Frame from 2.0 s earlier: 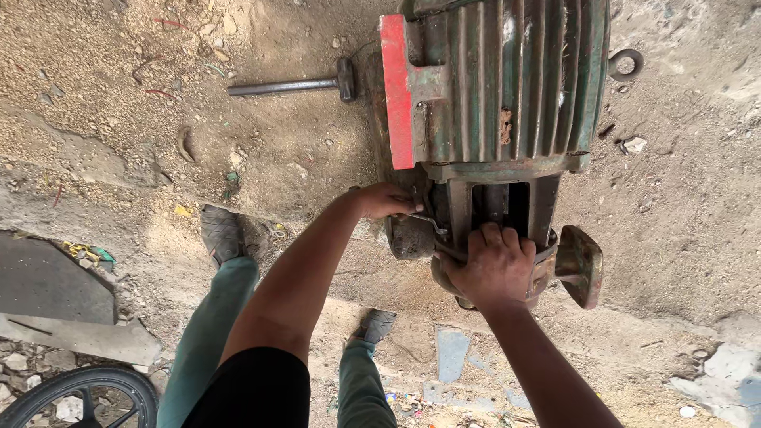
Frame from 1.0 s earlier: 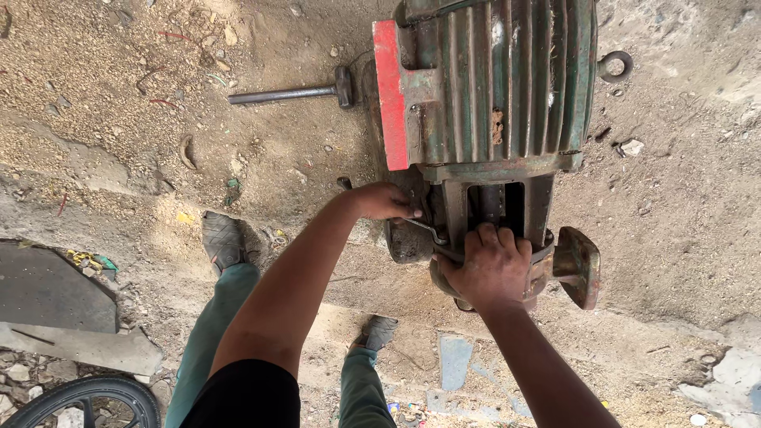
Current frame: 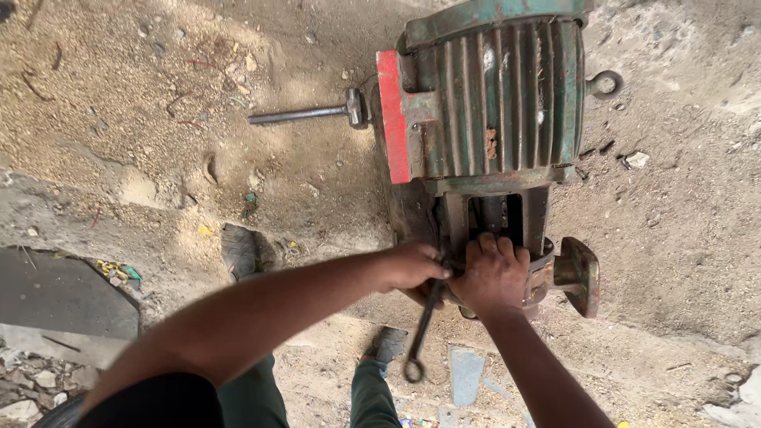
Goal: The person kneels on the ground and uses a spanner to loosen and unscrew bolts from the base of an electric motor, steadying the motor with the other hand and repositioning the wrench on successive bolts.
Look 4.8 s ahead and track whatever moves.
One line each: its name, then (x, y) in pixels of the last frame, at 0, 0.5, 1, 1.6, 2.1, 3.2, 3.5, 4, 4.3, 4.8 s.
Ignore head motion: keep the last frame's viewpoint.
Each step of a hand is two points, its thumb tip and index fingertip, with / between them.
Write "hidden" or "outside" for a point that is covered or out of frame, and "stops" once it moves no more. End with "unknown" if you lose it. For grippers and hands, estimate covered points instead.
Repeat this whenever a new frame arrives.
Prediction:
steel double-ended ring spanner: (427, 311) (406, 255) (413, 264) (426, 268) (413, 271) (415, 270) (407, 263) (408, 258) stops
left hand: (443, 271)/(442, 279) (439, 239)/(442, 231) (449, 235)/(447, 232) (450, 238)/(441, 225) (447, 229)/(435, 214) (440, 237)/(439, 231) (436, 237)/(436, 226) (445, 234)/(437, 229) (442, 236)/(440, 227) (441, 216)/(430, 211)
right hand: (446, 273)/(475, 258) (442, 271)/(475, 259) (442, 267)/(474, 253) (450, 261)/(478, 245) (437, 258)/(468, 247) stops

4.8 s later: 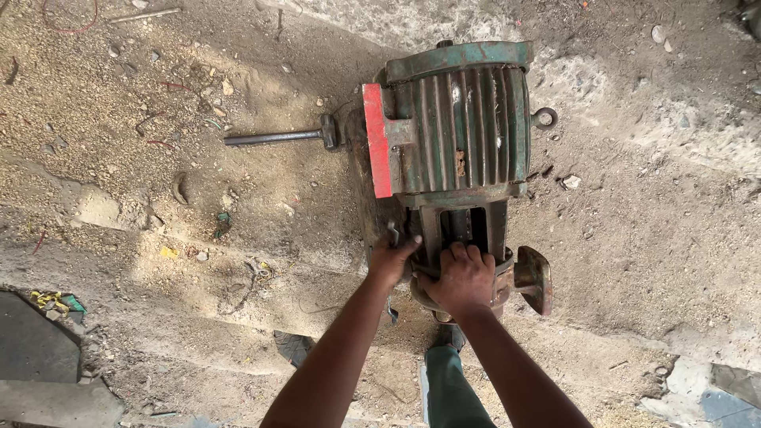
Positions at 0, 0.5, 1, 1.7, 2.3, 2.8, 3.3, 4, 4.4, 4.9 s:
steel double-ended ring spanner: (391, 270) (373, 290) (412, 351) (357, 313) (269, 371) (341, 262) (355, 238) (359, 240) (358, 248) (358, 259)
green electric pump motor with red foot: (458, 169) (458, 169) (458, 169) (458, 169) (449, 176) (440, 168) (451, 166) stops
small rusty bolt: hidden hidden (450, 321) (562, 261) hidden hidden hidden hidden hidden hidden
left hand: (424, 234)/(411, 230) (395, 248)/(398, 257) (440, 303)/(436, 314) (383, 291)/(377, 294) (294, 331)/(291, 343) (366, 244)/(373, 250) (398, 232)/(386, 236) (406, 229)/(386, 239) (396, 235)/(384, 244) (383, 254)/(383, 250)
right hand: (419, 278)/(447, 267) (422, 279)/(445, 259) (468, 326)/(478, 315) (560, 252)/(559, 250) (444, 235)/(494, 210) stops

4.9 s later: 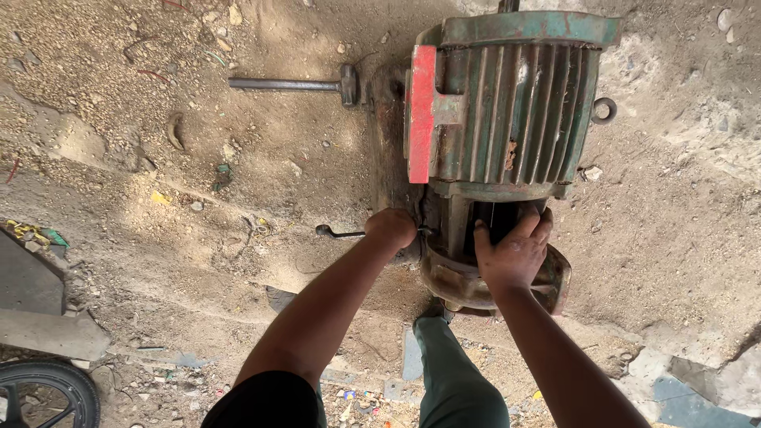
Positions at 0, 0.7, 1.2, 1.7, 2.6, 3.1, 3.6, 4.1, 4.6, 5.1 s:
steel double-ended ring spanner: (375, 233) (380, 235) (381, 236) (384, 236) hidden hidden (406, 252) (365, 246) (375, 228) (373, 227)
left hand: (402, 232)/(401, 226) (385, 235)/(347, 255) (391, 235)/(347, 254) (391, 235)/(351, 258) (445, 253)/(433, 255) (442, 263)/(432, 271) (431, 244)/(431, 255) (365, 245)/(367, 256) (389, 220)/(358, 242) (387, 223)/(365, 240)
right hand: (481, 223)/(533, 205) (478, 220)/(529, 205) (431, 250)/(477, 231) (439, 241)/(476, 232) (458, 239)/(482, 235) (475, 221)/(482, 246) (456, 217)/(477, 249) (454, 209)/(468, 227) (452, 210)/(461, 223) (452, 219)/(460, 226)

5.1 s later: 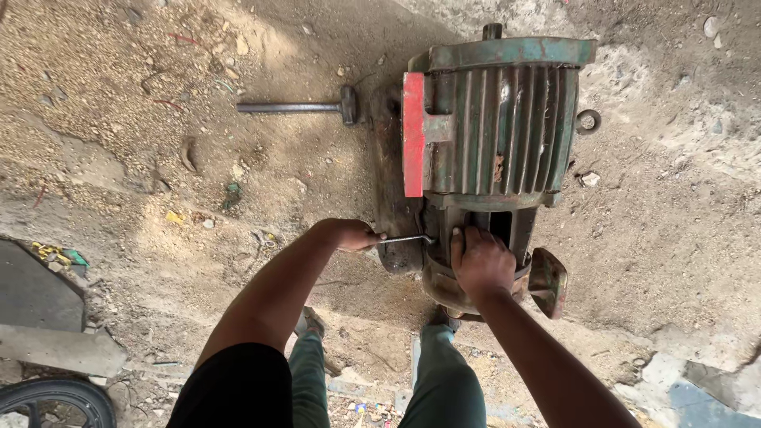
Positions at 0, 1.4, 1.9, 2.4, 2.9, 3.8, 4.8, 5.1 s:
steel double-ended ring spanner: (382, 241) (440, 248) (389, 264) (380, 229) (377, 231) (441, 261) (378, 235) (382, 231)
left hand: (395, 237)/(375, 254) (449, 230)/(461, 235) (413, 242)/(421, 247) (397, 220)/(381, 234) (399, 221)/(377, 242) (445, 257)/(445, 271) (405, 222)/(382, 246) (417, 218)/(390, 243)

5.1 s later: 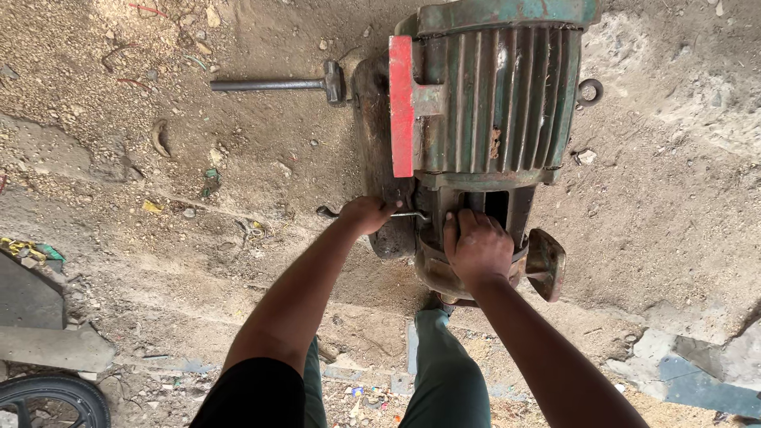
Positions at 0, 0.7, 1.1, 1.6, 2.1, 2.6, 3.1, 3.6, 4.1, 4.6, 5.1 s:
steel double-ended ring spanner: (372, 214) (368, 219) (436, 247) (397, 259) (411, 243) (361, 232) (375, 217) (375, 223) (429, 256) (367, 221) (375, 218)
left hand: (409, 199)/(381, 226) (406, 210)/(376, 230) (441, 236)/(443, 240) (409, 240)/(416, 233) (418, 216)/(423, 221) (371, 225)/(379, 223) (397, 214)/(396, 215) (394, 221)/(389, 224) (430, 234)/(434, 248) (376, 219)/(387, 221) (398, 212)/(395, 216)

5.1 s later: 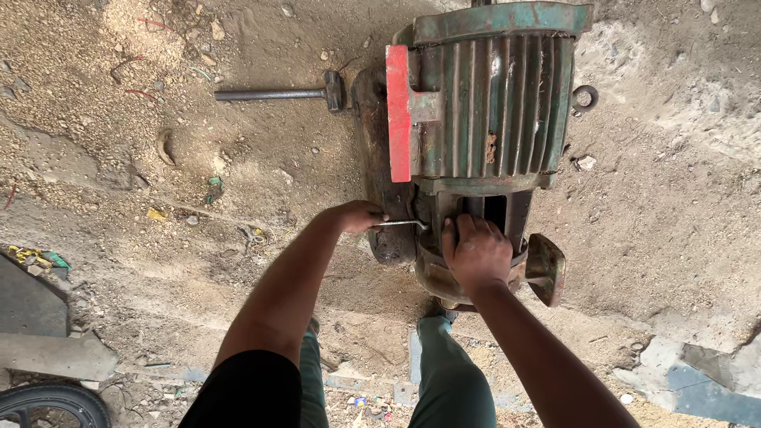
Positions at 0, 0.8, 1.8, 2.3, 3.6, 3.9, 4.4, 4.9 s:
steel double-ended ring spanner: (376, 224) (386, 259) (368, 238) (371, 220) (428, 260) (383, 251) (371, 228) (380, 246)
left hand: (399, 217)/(396, 222) (412, 242)/(400, 262) (385, 224)/(384, 238) (403, 215)/(395, 228) (432, 230)/(434, 243) (392, 226)/(395, 229) (402, 220)/(389, 243) (404, 233)/(396, 254)

